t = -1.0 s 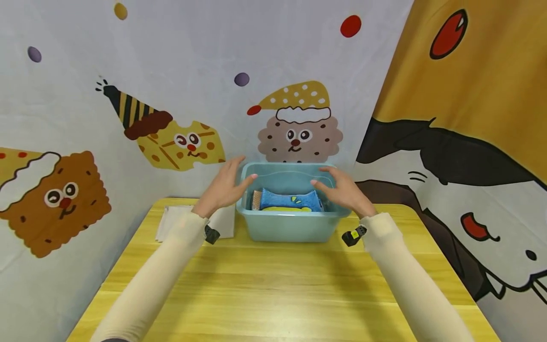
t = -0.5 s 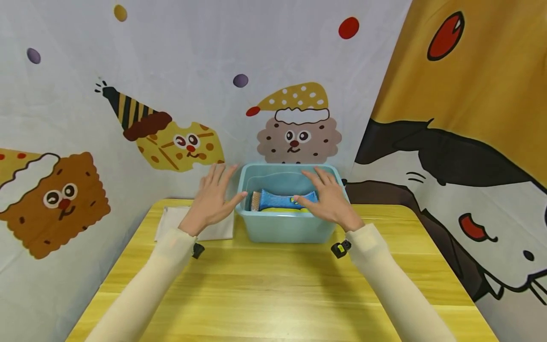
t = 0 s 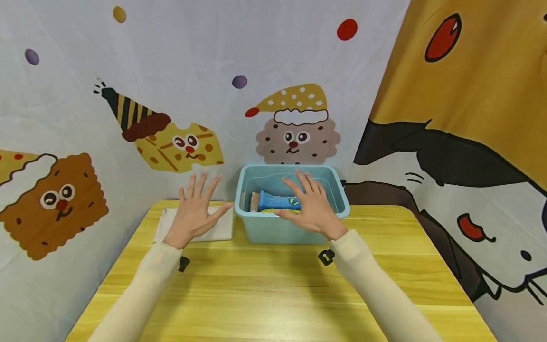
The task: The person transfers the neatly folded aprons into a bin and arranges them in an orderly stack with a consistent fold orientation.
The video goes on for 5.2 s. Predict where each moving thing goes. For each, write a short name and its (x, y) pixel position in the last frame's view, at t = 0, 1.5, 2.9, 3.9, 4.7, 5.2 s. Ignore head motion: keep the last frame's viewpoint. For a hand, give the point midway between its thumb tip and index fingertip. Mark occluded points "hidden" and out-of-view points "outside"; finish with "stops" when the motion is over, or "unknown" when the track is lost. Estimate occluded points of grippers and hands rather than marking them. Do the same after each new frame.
folded white apron: (195, 224) (195, 224) (195, 224) (198, 229) (199, 237) (200, 245)
left hand: (225, 192) (180, 206) (184, 219) (186, 227) (187, 236) (189, 243)

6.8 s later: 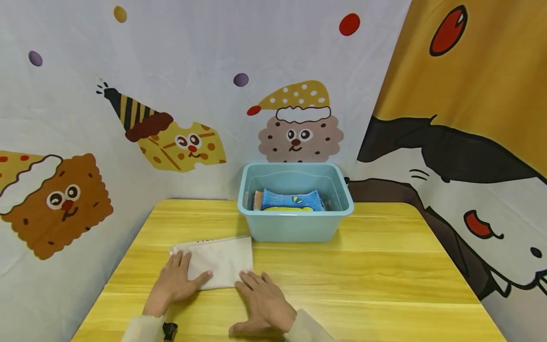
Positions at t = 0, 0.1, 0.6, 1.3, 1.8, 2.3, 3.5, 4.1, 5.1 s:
folded white apron: (212, 263) (212, 265) (221, 271) (240, 272) (255, 272) (267, 272) (275, 274) stops
left hand: (200, 263) (201, 265) (209, 270) (228, 273) unknown
right hand: (232, 308) (233, 310) (243, 319) (263, 320) (281, 318) (295, 318) (310, 273) (317, 258) (317, 266)

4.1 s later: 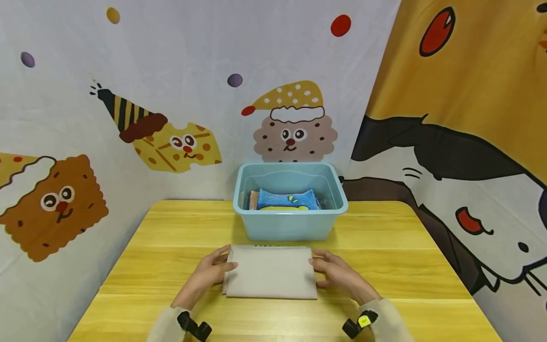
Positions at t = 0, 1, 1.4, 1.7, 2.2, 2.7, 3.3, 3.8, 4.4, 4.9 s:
folded white apron: (270, 272) (270, 271) (271, 274) (270, 272) (275, 273) (275, 271) (277, 266) (280, 255) (283, 233) (285, 216)
left hand: (234, 255) (232, 260) (232, 263) (234, 262) (237, 259) (238, 253) (238, 247) (239, 235) (241, 214) (244, 198)
right hand: (312, 256) (313, 264) (310, 266) (310, 265) (312, 261) (313, 258) (316, 252) (322, 240) (325, 220) (327, 204)

